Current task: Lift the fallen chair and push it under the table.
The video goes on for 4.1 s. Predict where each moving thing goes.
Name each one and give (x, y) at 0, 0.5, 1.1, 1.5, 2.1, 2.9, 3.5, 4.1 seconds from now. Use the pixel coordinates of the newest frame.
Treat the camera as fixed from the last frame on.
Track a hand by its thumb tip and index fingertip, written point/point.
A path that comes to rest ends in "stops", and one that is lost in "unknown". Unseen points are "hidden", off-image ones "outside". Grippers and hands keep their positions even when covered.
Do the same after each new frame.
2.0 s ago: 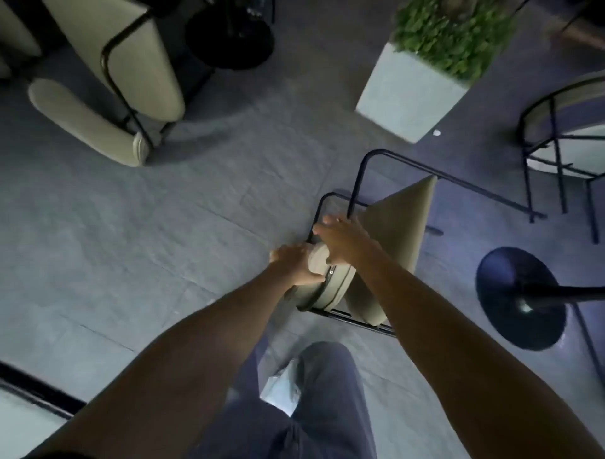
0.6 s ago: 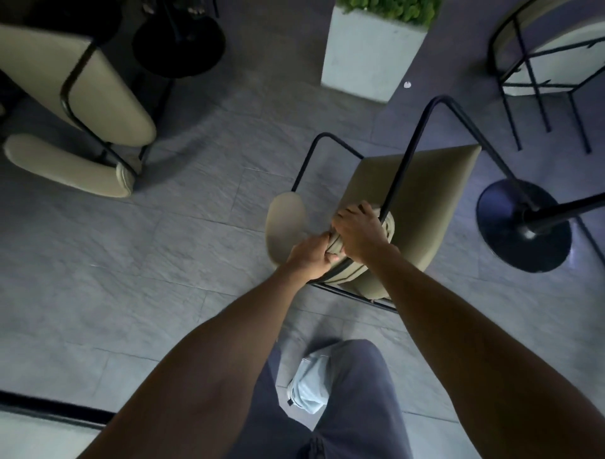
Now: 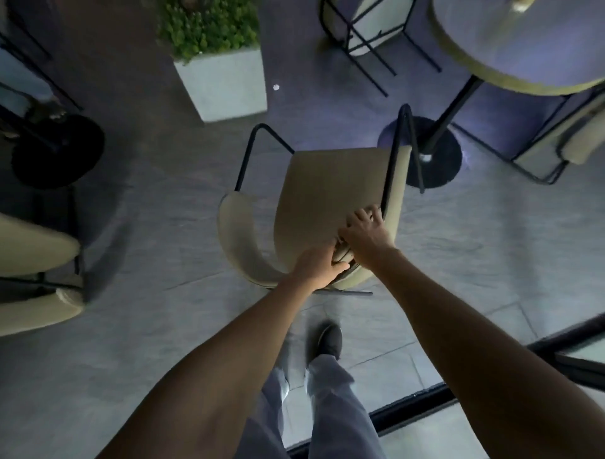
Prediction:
beige padded chair with black metal frame: (336, 208) (361, 209) (376, 211) (384, 212) (386, 207) (398, 171) (414, 155) (431, 164)
left hand: (348, 264)/(338, 245) (351, 285)/(363, 268) (356, 273)/(360, 263) (374, 265)/(381, 262) (382, 260)/(390, 253) (365, 184)/(373, 176) (379, 154)/(392, 150) (443, 144)/(449, 120)
right hand: (354, 248)/(343, 233) (396, 269)/(396, 263) (389, 281)/(382, 270) (419, 279)/(407, 270) (423, 273)/(411, 265) (402, 195)/(402, 193) (418, 170)/(418, 166) (433, 152)/(454, 148)

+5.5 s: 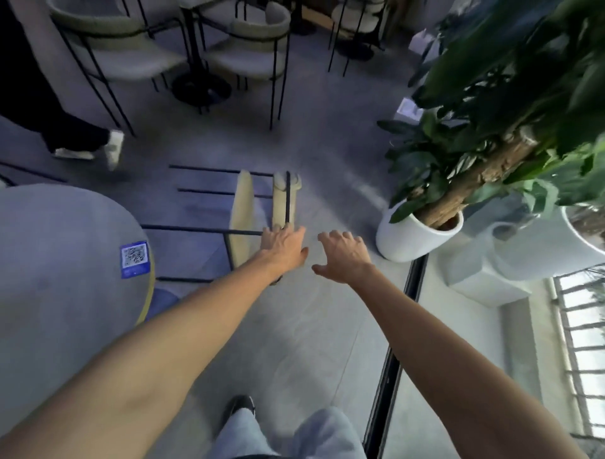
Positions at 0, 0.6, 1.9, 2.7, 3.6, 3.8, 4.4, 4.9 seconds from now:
beige padded chair with black metal frame: (248, 218) (248, 218) (248, 218) (248, 218) (237, 215) (234, 206) (237, 167) (231, 159)
left hand: (306, 249)/(299, 235) (307, 163)/(296, 163) (294, 151)/(294, 163) (292, 157)/(306, 173) (280, 169)/(296, 182) (282, 161)/(297, 174) (280, 113)/(286, 128) (258, 97)/(255, 105)
right hand: (312, 267)/(322, 239) (324, 162)/(316, 145) (293, 145)/(285, 156) (293, 158)/(303, 171) (286, 171)/(296, 179) (282, 159)/(294, 168) (274, 113)/(278, 118) (248, 90)/(248, 94)

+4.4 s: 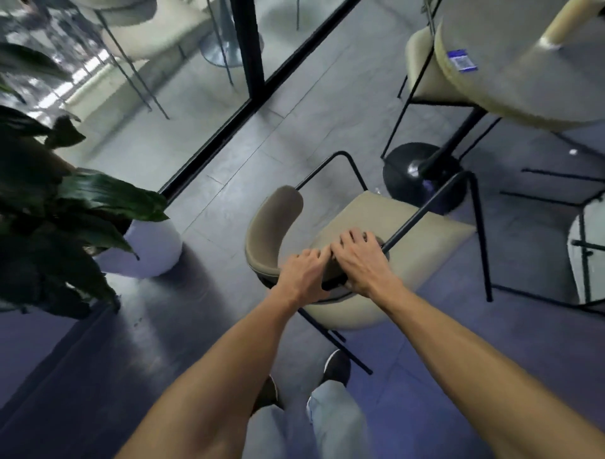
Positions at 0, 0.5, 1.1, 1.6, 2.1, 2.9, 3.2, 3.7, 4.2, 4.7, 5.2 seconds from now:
beige padded chair with black metal frame: (388, 251) (398, 267) (426, 303) (426, 306) (424, 304) (406, 238) (410, 217) (416, 189) (411, 172) (413, 173) (405, 173)
left hand: (342, 289)/(328, 253) (390, 346)/(393, 312) (437, 422)/(437, 408) (407, 420)/(407, 386) (376, 385)/(371, 349) (381, 293)/(374, 277) (391, 258)/(393, 247) (403, 209)/(415, 204) (386, 171)/(398, 170) (385, 168)/(392, 167) (508, 149)/(514, 137)
right hand: (354, 282)/(346, 253) (417, 344)/(415, 319) (486, 433)/(476, 428) (446, 435)/(441, 407) (423, 413)/(410, 391) (434, 313)/(416, 301) (452, 273)/(429, 267) (459, 221)/(438, 217) (439, 191)/(419, 185) (432, 189)/(418, 177) (505, 169)/(513, 156)

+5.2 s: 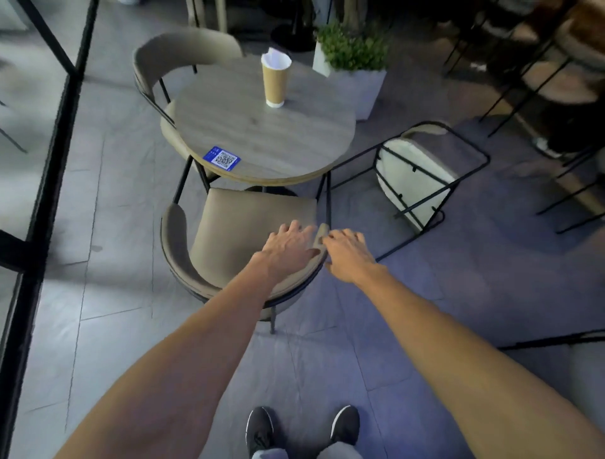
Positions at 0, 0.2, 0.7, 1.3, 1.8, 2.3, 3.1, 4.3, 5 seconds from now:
beige padded chair with black metal frame: (414, 182) (414, 182) (414, 182) (414, 182) (414, 182) (414, 182) (414, 182) (423, 176) (453, 157)
left hand: (317, 249)/(313, 230) (383, 228)/(379, 204) (522, 198)/(512, 182) (551, 132)/(535, 125) (525, 109)/(508, 108) (500, 98)/(486, 100) (457, 116)/(446, 119) (462, 127)/(446, 122) (475, 97)/(461, 96)
right hand: (327, 260)/(324, 242) (383, 237)/(383, 216) (544, 204)/(530, 186) (561, 134)/(554, 124) (548, 107)/(534, 100) (512, 85)/(499, 82) (452, 108)/(443, 112) (458, 121)/(442, 122) (486, 87)/(464, 94)

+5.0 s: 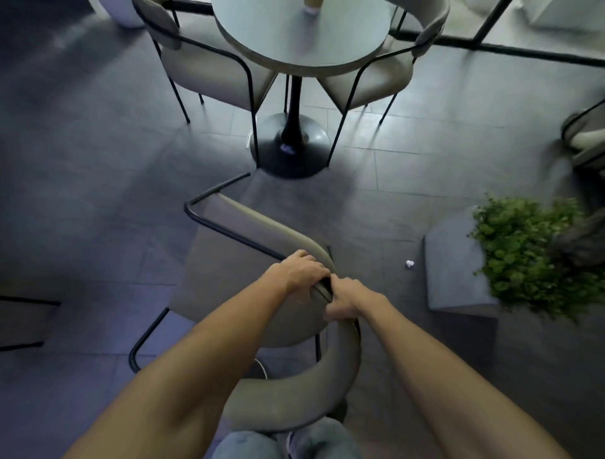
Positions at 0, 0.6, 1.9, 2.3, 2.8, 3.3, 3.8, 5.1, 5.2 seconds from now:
beige padded chair with black metal frame: (251, 274) (268, 220) (282, 186) (281, 187) (284, 195) (290, 197) (300, 200) (319, 172) (320, 166)
left hand: (314, 292)/(328, 276) (329, 188)/(333, 165) (356, 143)/(352, 121) (355, 172)/(341, 157) (361, 236)/(344, 229) (358, 241)/(345, 223) (350, 252)/(349, 233) (301, 222)/(312, 213) (299, 215)/(311, 207)
right hand: (326, 317)/(332, 287) (338, 195)/(343, 186) (354, 150)/(356, 132) (363, 169)/(350, 148) (370, 211)/(360, 208) (367, 217)/(360, 208) (371, 236)/(368, 221) (346, 234)/(347, 219) (341, 228)/(347, 212)

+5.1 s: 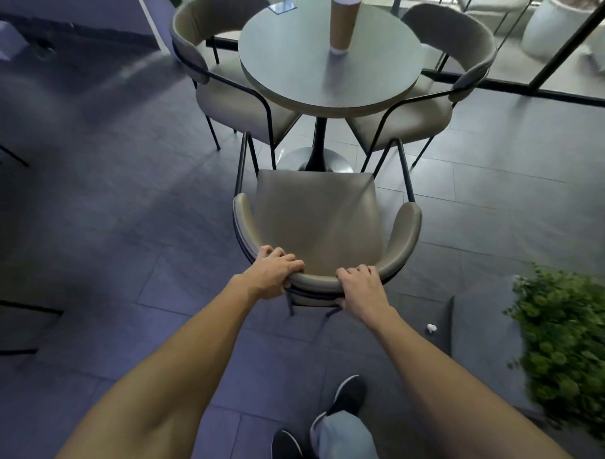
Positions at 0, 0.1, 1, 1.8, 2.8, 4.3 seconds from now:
beige padded chair with black metal frame: (319, 222) (321, 215) (313, 183) (313, 172) (367, 146) (367, 146)
left hand: (286, 280)/(301, 270) (285, 270)/(301, 263) (285, 235)/(298, 226) (326, 222)/(327, 208) (505, 92)/(480, 86) outside
right hand: (339, 300)/(342, 281) (335, 292)/(344, 272) (333, 253)/(332, 240) (349, 236)/(345, 221) (525, 113)/(512, 88) outside

